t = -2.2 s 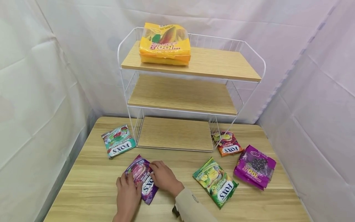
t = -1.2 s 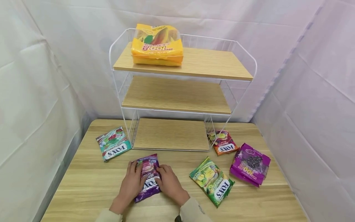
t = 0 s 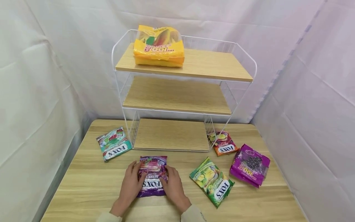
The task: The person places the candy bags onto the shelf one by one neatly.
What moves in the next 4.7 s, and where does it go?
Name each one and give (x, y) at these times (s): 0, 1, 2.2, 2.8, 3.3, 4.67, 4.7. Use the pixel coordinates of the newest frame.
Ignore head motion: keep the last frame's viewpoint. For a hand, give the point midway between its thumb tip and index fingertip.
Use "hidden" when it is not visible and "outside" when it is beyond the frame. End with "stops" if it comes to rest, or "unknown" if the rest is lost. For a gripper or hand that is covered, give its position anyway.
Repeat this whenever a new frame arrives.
purple Fox's berries candy bag: (153, 176) (160, 172) (165, 172) (168, 166) (171, 159) (184, 142) (185, 142)
left hand: (142, 169) (150, 170) (158, 171) (159, 165) (161, 159) (173, 144) (173, 144)
right hand: (163, 173) (169, 170) (174, 170) (177, 165) (181, 160) (197, 147) (197, 146)

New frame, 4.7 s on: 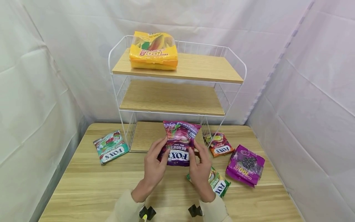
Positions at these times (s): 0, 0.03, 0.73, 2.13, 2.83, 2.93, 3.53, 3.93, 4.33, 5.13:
purple Fox's berries candy bag: (180, 142) (180, 142) (187, 130) (201, 104) (202, 89) (203, 88) (206, 83) (206, 78) stops
left hand: (168, 144) (168, 144) (175, 133) (187, 101) (189, 85) (191, 83) (194, 80) (196, 77) (194, 74) (199, 81)
right hand: (192, 146) (192, 146) (201, 136) (217, 110) (216, 96) (217, 95) (220, 88) (221, 82) (222, 78) (220, 76)

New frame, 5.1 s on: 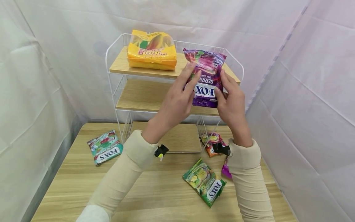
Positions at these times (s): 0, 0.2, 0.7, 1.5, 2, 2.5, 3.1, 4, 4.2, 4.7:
purple Fox's berries candy bag: (204, 78) (203, 78) (202, 78) (202, 76) (202, 75) (201, 71) (200, 70) (198, 67) stops
left hand: (198, 81) (202, 92) (199, 92) (198, 83) (199, 83) (199, 77) (198, 84) (195, 80) stops
right hand: (219, 77) (219, 77) (218, 77) (215, 85) (210, 90) (208, 84) (208, 87) (206, 85) (205, 84) (204, 82)

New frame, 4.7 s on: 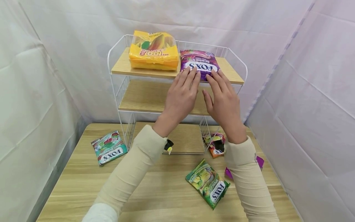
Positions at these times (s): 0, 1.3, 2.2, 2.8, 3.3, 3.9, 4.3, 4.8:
left hand: (199, 78) (198, 79) (198, 82) (192, 91) (176, 126) (151, 157) (129, 166) (117, 163)
right hand: (206, 83) (204, 83) (202, 84) (201, 99) (189, 123) (180, 147) (175, 158) (159, 170)

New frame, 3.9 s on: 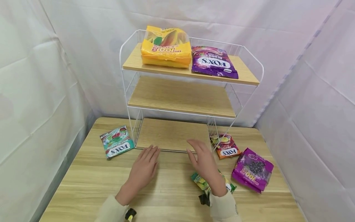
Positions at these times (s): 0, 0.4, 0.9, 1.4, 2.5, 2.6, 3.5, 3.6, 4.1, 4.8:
teal Fox's mint candy bag: (117, 142) (117, 142) (117, 142) (118, 142) (118, 147) (119, 148) (125, 159) (125, 159) (124, 160) (125, 162)
left hand: (158, 155) (136, 162) (124, 159) (125, 154) (125, 159) (126, 161) (130, 173) (130, 174) (128, 174) (128, 176)
right hand: (187, 147) (182, 157) (166, 169) (163, 171) (158, 173) (157, 172) (143, 172) (141, 172) (135, 173) (134, 176)

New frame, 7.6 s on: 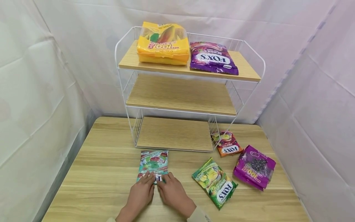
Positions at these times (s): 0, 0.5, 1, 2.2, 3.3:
teal Fox's mint candy bag: (154, 167) (160, 167) (163, 168) (166, 167) (167, 167)
left hand: (154, 183) (160, 183) (164, 183) (162, 177) (156, 165)
right hand: (157, 186) (163, 187) (167, 187) (173, 182) (178, 166)

